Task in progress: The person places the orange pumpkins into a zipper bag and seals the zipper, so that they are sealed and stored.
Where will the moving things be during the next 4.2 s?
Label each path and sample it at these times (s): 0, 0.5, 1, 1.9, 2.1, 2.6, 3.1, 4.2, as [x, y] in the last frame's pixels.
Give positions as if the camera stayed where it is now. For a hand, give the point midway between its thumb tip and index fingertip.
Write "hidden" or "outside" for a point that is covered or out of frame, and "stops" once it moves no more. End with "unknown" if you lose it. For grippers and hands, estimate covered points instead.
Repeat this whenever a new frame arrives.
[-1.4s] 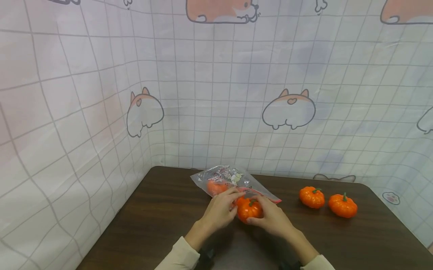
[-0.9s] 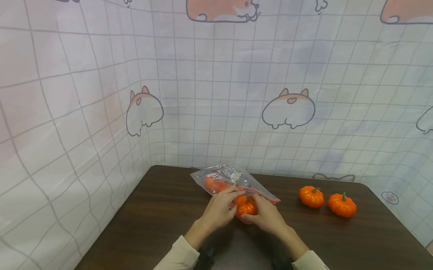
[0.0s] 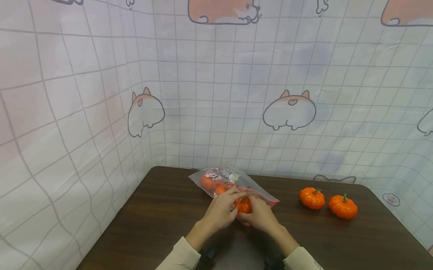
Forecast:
right hand: [239, 202] [237, 201] [239, 203] [259, 198] [270, 187] [294, 175] [306, 177] [306, 186]

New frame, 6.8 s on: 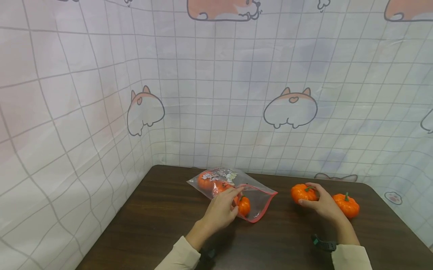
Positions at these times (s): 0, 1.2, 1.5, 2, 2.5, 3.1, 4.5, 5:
small orange pumpkin: [304, 194] [290, 189] [282, 192] [271, 200] [267, 203] [265, 202] [261, 204] [260, 203]
right hand: [298, 189] [287, 185] [278, 188] [267, 197] [262, 199] stops

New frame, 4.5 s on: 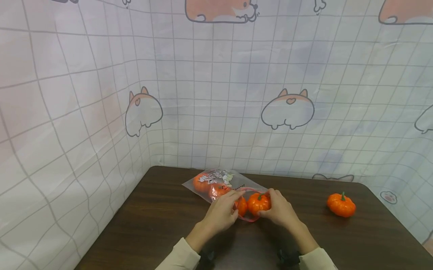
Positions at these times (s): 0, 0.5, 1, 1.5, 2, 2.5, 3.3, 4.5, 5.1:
right hand: [259, 202] [260, 201] [262, 203] [260, 201] [257, 200] [259, 200] [265, 200] [342, 193] [339, 197]

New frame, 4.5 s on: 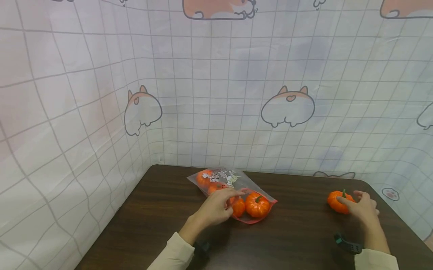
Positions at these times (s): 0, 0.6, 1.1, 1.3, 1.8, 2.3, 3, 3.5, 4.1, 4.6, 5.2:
small orange pumpkin: [341, 202] [342, 201] [340, 201] [338, 200] [315, 187] [282, 196] [273, 214] [271, 210] [266, 218] [264, 211] [261, 206]
right hand: [343, 191] [339, 194] [338, 196] [335, 193] [313, 183] [281, 192] [271, 209] [269, 207] [264, 214] [263, 207] [261, 205]

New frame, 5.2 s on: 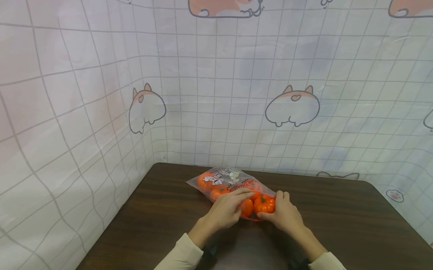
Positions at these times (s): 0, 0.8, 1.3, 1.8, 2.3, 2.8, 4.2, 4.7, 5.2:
small orange pumpkin: [265, 205] [263, 203] [260, 195] stops
left hand: [246, 197] [247, 199] [247, 199] [247, 200] [248, 202] [234, 203] [237, 210] stops
right hand: [264, 204] [265, 206] [260, 204] [264, 201] [262, 193] [262, 195] [242, 215] [243, 211] [242, 210]

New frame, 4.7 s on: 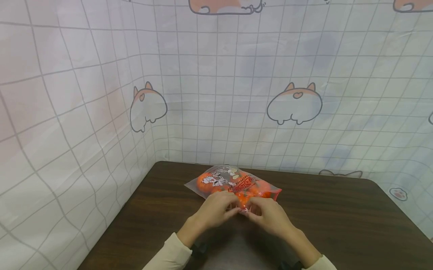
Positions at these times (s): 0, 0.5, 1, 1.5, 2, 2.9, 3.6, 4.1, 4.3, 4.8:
left hand: [239, 207] [238, 206] [238, 206] [238, 205] [236, 202] [235, 200] [233, 197] [232, 196] stops
right hand: [244, 210] [243, 208] [244, 208] [244, 208] [245, 208] [249, 208] [252, 208] [254, 207] stops

